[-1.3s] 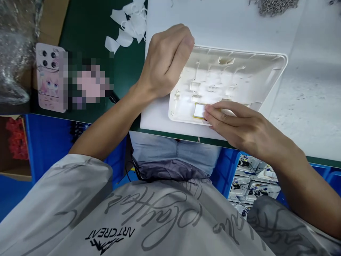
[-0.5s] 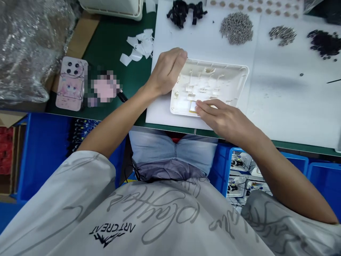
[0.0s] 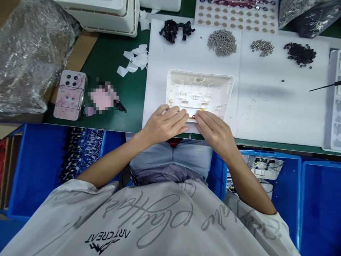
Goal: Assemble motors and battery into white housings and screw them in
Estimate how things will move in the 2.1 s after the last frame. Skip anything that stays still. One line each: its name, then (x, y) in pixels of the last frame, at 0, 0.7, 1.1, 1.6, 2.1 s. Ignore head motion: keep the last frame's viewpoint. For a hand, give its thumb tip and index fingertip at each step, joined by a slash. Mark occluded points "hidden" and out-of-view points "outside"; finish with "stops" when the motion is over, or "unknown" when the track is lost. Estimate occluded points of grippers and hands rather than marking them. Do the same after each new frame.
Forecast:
left hand: (190, 128)/(188, 120) (180, 122)/(187, 111) (160, 110)/(154, 89) (160, 110)/(158, 91) (220, 67)/(213, 59)
right hand: (200, 127)/(193, 117) (205, 127)/(199, 113) (245, 114)/(243, 102) (244, 115)/(239, 106) (183, 122)/(189, 106)

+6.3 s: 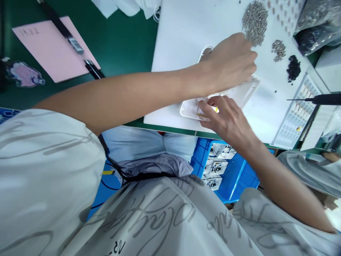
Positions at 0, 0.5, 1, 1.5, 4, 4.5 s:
right hand: (204, 116)/(200, 105) (205, 120)/(202, 105) (202, 120)/(198, 103) (217, 129)/(221, 116) (218, 122)/(202, 112) (212, 129)/(213, 116)

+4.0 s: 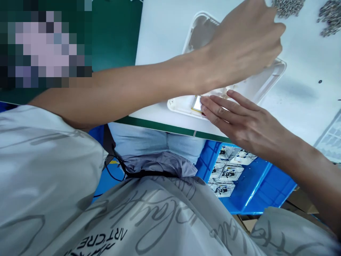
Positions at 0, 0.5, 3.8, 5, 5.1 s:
black twin-motor assembly with wires: hidden hidden (130, 152) (168, 147) (169, 147)
right hand: (223, 122)/(200, 110) (216, 131)/(211, 116) (159, 142)/(153, 135) (166, 151)/(167, 146) (168, 149)/(167, 148)

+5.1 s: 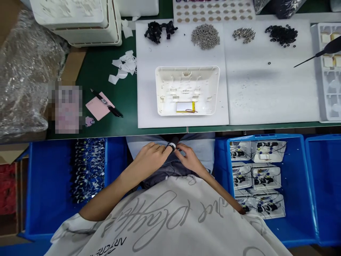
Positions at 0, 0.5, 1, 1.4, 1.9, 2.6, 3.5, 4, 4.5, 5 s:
black twin-motor assembly with wires: (172, 148) (178, 147) (169, 152) (166, 151) (176, 156) (190, 141) (190, 79) (186, 79) (183, 74) (180, 74)
left hand: (161, 150)/(167, 152) (165, 148)/(169, 149) (166, 151)/(170, 150) (158, 146)/(161, 146) (169, 153)/(172, 152) (181, 155)/(187, 145) (178, 68)/(176, 71) (165, 75)/(164, 67) (192, 91)/(184, 98) (187, 88)/(187, 91)
right hand: (172, 150)/(174, 153) (182, 146)/(178, 147) (173, 162)/(171, 157) (189, 149)/(185, 151) (181, 173)/(172, 158) (202, 138)/(199, 138) (220, 56)/(215, 68) (231, 61)/(225, 70) outside/(217, 24) outside/(206, 13)

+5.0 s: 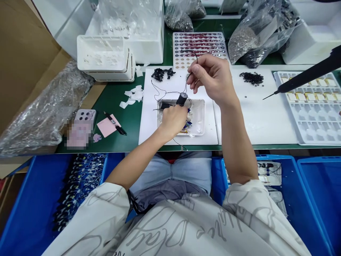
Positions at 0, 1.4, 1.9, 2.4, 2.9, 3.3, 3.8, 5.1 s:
black twin-motor assembly with wires: (175, 104) (185, 106) (176, 106) (179, 108) (185, 109) (185, 108) (186, 108) (181, 108)
left hand: (182, 113)/(182, 115) (194, 110)/(190, 99) (181, 104)/(180, 98) (188, 108)/(189, 101) (190, 113)/(189, 108) (188, 113)/(187, 108) (188, 111)/(187, 108) (175, 105)/(176, 104)
right hand: (189, 62)/(190, 73) (216, 76)/(203, 81) (194, 120)/(193, 116) (204, 137)/(204, 133) (207, 104)/(204, 96) (209, 102)/(209, 104) (207, 101)/(209, 105) (211, 89)/(209, 85)

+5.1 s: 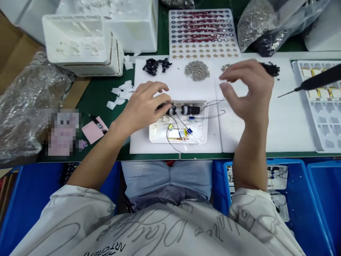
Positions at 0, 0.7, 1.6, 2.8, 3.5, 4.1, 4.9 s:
black twin-motor assembly with wires: (178, 110) (174, 110) (169, 110) (173, 109) (173, 109) (170, 109) (170, 110)
left hand: (170, 107)/(172, 105) (157, 106)/(162, 110) (134, 97)/(144, 95) (156, 103)/(163, 95) (155, 102)/(162, 94) (144, 99)/(160, 98) (151, 103)/(161, 104)
right hand: (215, 88)/(213, 83) (186, 111)/(188, 108) (171, 132)/(175, 134) (170, 114)/(174, 109) (168, 114)/(170, 106) (172, 112)/(172, 107) (171, 110)/(172, 112)

